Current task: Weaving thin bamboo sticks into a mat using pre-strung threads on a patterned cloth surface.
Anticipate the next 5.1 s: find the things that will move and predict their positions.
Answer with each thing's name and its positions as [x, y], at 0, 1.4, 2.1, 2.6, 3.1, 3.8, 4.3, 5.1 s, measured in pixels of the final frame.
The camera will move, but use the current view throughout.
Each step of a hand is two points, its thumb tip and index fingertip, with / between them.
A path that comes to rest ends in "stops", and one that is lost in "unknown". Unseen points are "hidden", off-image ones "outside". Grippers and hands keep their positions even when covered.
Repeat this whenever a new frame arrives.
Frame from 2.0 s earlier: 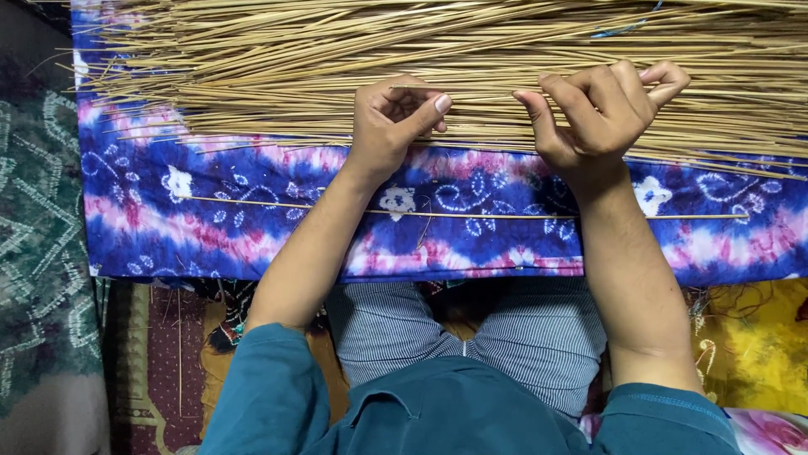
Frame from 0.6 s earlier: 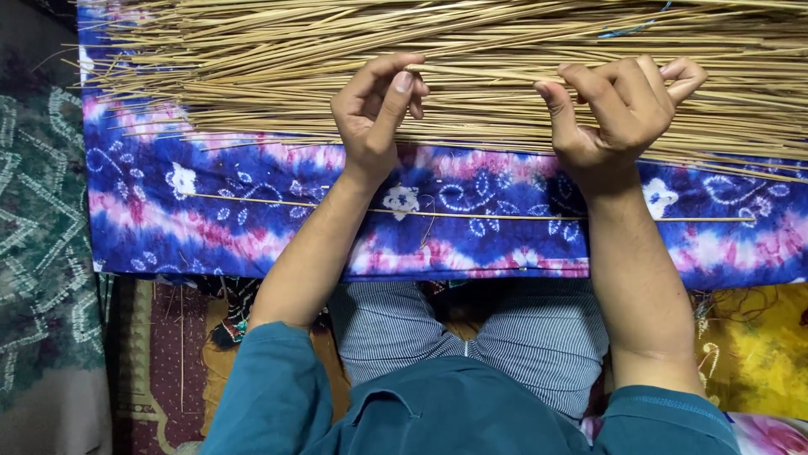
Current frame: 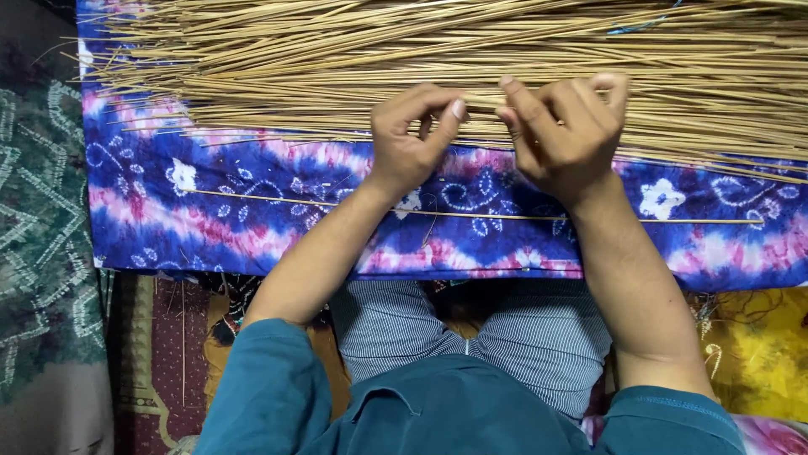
right hand: [503, 96]/[502, 77] [502, 104]/[499, 101] [503, 100]/[505, 100] [499, 100]/[506, 107] [495, 105]/[503, 112] [493, 107]/[502, 116] [503, 102]/[506, 106] [506, 122]/[503, 119]

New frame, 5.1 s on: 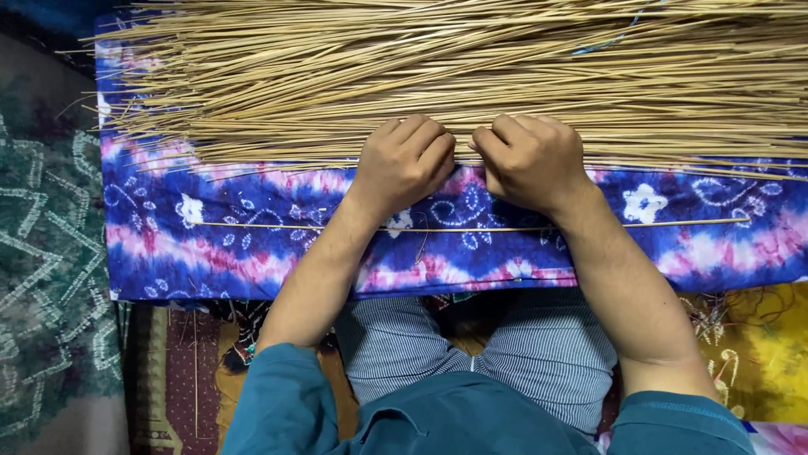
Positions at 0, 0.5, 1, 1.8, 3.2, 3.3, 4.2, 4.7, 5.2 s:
thin bamboo stick: hidden hidden hidden [631, 148] [631, 156] [631, 157] [632, 145] [623, 213] [576, 288]
left hand: [455, 141]/[446, 139] [455, 140]/[444, 137] [443, 138]/[445, 134] [448, 142]/[453, 141] [459, 152]/[464, 148] [459, 150]/[464, 147] [344, 97]/[356, 100] [427, 155]/[431, 163] [433, 194]/[437, 187]
right hand: [491, 142]/[488, 140] [488, 145]/[493, 145] [483, 134]/[490, 144] [479, 129]/[485, 133] [476, 149]/[483, 159] [476, 148]/[482, 158] [506, 109]/[499, 112] [505, 178]/[502, 179] [466, 225]/[463, 222]

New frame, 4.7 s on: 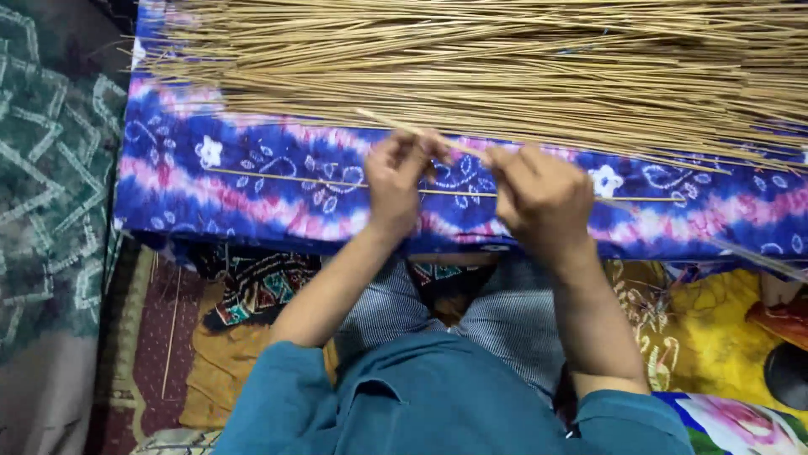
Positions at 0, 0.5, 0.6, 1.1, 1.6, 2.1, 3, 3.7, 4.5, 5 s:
thin bamboo stick: [596, 197] [550, 267] [541, 271] [540, 263] [528, 249] [507, 161] [544, 87] [516, 89] stops
left hand: [428, 134]/[431, 142] [428, 176]/[433, 170] [425, 176]/[429, 173] [425, 183]/[426, 175] [451, 192]/[451, 190] [374, 140]/[385, 138] [463, 73]/[460, 69] [457, 67]/[449, 76] [461, 70]/[456, 94] [455, 66]/[450, 92]
right hand: [496, 160]/[494, 160] [457, 202]/[454, 201] [453, 207]/[449, 204] [460, 209]/[453, 203] [455, 206]/[453, 206] [478, 157]/[481, 154] [476, 74]/[466, 70] [470, 75]/[471, 76] [489, 76]/[471, 83] [485, 75]/[477, 80]

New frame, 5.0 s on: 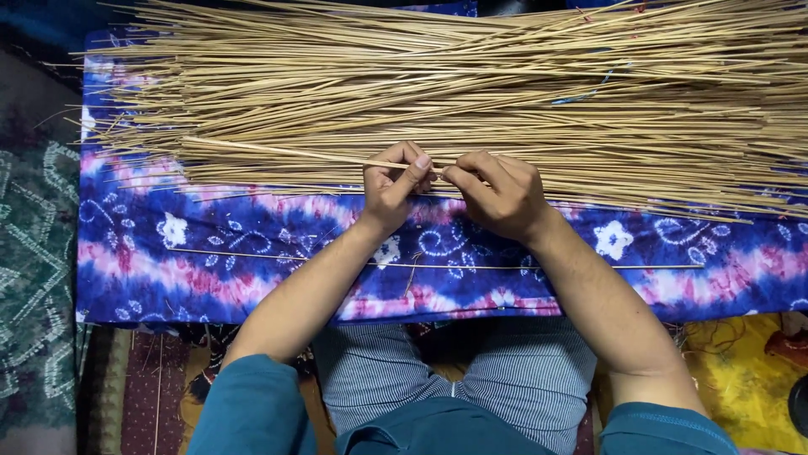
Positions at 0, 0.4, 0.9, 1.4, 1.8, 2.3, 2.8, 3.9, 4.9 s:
thin bamboo stick: [492, 178] [493, 178] [496, 180] [497, 179] [502, 184] [500, 182] [497, 179] [508, 183] [488, 196]
left hand: [428, 156]/[424, 180] [429, 158]/[423, 180] [437, 163]/[428, 186] [437, 164]/[429, 189] [431, 158]/[426, 186] [426, 155]/[418, 192] [422, 153]/[415, 199] [420, 139]/[422, 176] [423, 135]/[416, 178]
right hand: [460, 169]/[452, 172] [467, 171]/[453, 176] [469, 176]/[446, 177] [472, 169]/[446, 173] [471, 173]/[446, 175] [465, 176]/[448, 177] [464, 191]/[449, 181] [448, 186]/[442, 178] [459, 184]/[441, 185]

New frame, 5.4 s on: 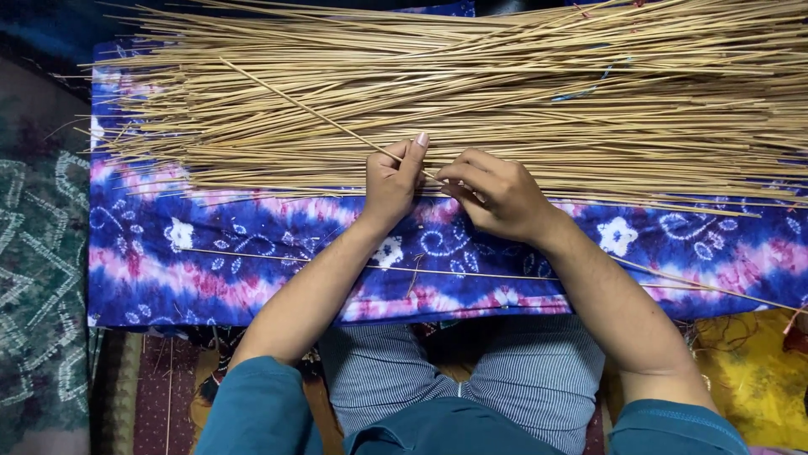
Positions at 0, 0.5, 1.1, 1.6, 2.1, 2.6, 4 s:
thin bamboo stick: [499, 207] [499, 200] [497, 191] [491, 177] [489, 166] [491, 165] [500, 168]
left hand: [422, 137]/[419, 179] [428, 149]/[433, 158] [420, 149]/[429, 156] [419, 150]/[431, 151] [414, 148]/[423, 155] [406, 150]/[424, 157] [413, 146]/[416, 165]
right hand: [451, 186]/[441, 182] [455, 173]/[447, 173] [456, 170]/[449, 165] [463, 168]/[466, 167] [467, 159]/[471, 153] [467, 158]/[469, 153] [473, 159]/[461, 155]

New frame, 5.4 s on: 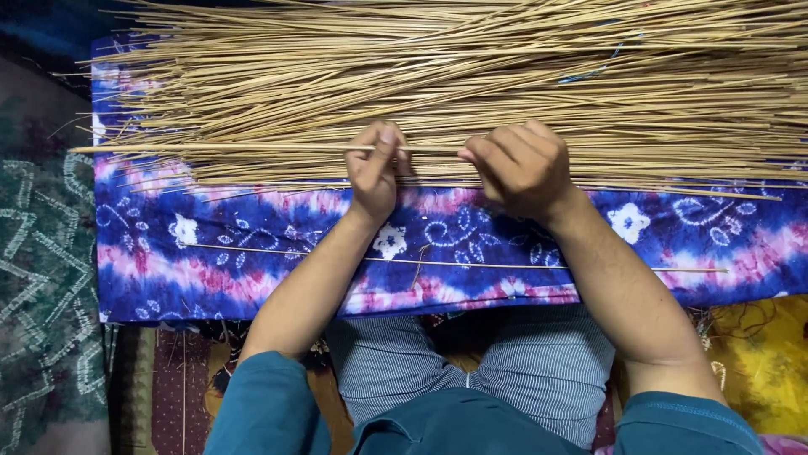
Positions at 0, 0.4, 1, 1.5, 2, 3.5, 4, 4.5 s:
thin bamboo stick: [394, 149] [369, 186] [318, 192] [268, 162] [251, 202] [238, 206] [227, 234] [232, 209]
left hand: [388, 127]/[400, 155] [446, 165]/[436, 196] [448, 158]/[436, 191] [380, 128]/[383, 163] [435, 153]/[419, 195] [393, 139]/[386, 177] [439, 154]/[424, 194] [398, 136]/[400, 178]
right hand: [476, 150]/[476, 146] [463, 170]/[464, 169] [467, 168]/[459, 166] [492, 141]/[490, 141] [468, 162]/[462, 161] [480, 141]/[479, 145] [453, 163]/[457, 167] [473, 138]/[472, 139]

